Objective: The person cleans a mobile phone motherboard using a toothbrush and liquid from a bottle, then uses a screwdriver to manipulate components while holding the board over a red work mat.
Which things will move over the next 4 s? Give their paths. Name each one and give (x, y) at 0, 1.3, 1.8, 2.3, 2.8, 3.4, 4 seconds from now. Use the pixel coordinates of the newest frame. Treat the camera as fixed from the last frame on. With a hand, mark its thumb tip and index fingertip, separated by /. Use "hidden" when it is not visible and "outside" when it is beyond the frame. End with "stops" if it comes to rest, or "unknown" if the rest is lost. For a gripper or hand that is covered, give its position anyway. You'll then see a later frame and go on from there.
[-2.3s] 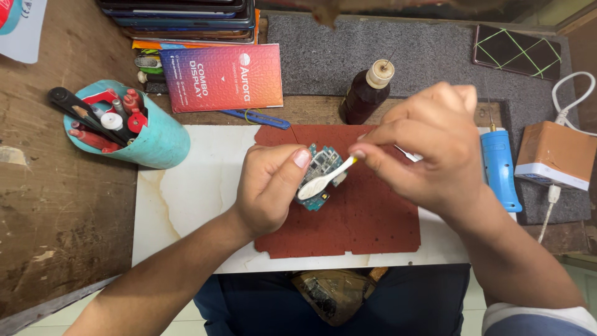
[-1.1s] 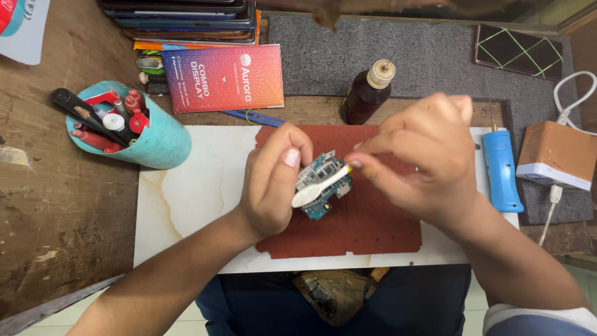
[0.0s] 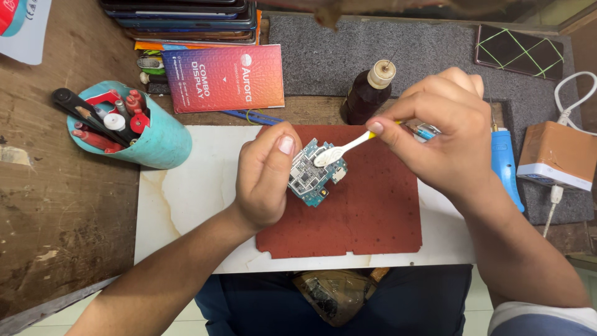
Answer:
phone motherboard: (313, 173) (308, 164) (291, 156) (302, 140) (329, 167) (334, 166) (337, 157)
white and yellow toothbrush: (369, 135) (374, 142) (372, 135) (335, 146) (351, 167) stops
black-handled screwdriver: hidden hidden (275, 188) (277, 186) (271, 199) (267, 181) (285, 143)
left hand: (286, 138)/(292, 166) (279, 133)/(283, 160) (264, 100)/(283, 145) (264, 124)/(311, 151) (307, 147)/(316, 179) (308, 157)/(303, 161) (314, 144)/(320, 145)
right hand: (364, 132)/(378, 132) (373, 131)/(391, 129) (378, 160)/(371, 167) (337, 160)/(350, 166) (334, 201)/(323, 131) (334, 198)/(321, 133) (329, 187)/(327, 121)

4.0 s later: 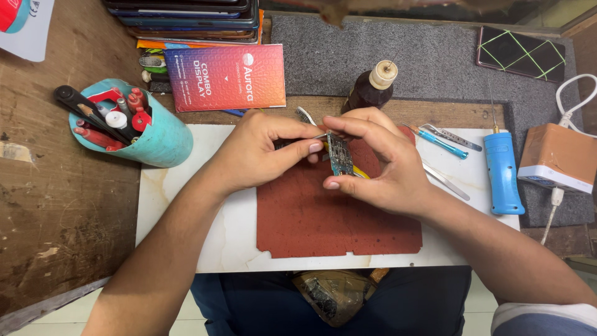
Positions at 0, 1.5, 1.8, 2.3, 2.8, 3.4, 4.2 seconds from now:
phone motherboard: (340, 157) (296, 171) stops
white and yellow toothbrush: (355, 169) (355, 169) (355, 169) (333, 141) (330, 175) (336, 168) (335, 174)
black-handled screwdriver: (287, 143) (288, 98) (289, 99) (285, 106) (271, 127) (269, 133) (269, 133)
left hand: (317, 144)/(322, 145) (291, 103)/(289, 87) (287, 100)/(286, 84) (286, 99)/(284, 85) (292, 152)/(278, 122) (284, 166)/(273, 138) (284, 167)/(275, 139)
right hand: (330, 187)/(330, 121) (310, 194)/(293, 148) (310, 193)/(292, 145) (345, 162)/(345, 143) (341, 174)/(335, 166) (346, 170)/(345, 162) (342, 175)/(343, 168)

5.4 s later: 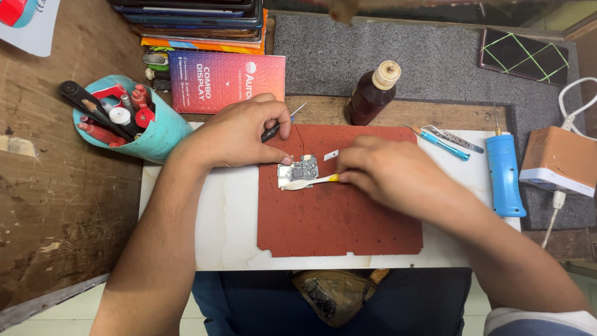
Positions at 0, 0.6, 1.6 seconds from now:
white and yellow toothbrush: (333, 177) (334, 173) (344, 163)
right hand: (346, 180)/(346, 172) (349, 176)/(350, 167) (356, 167)/(361, 160)

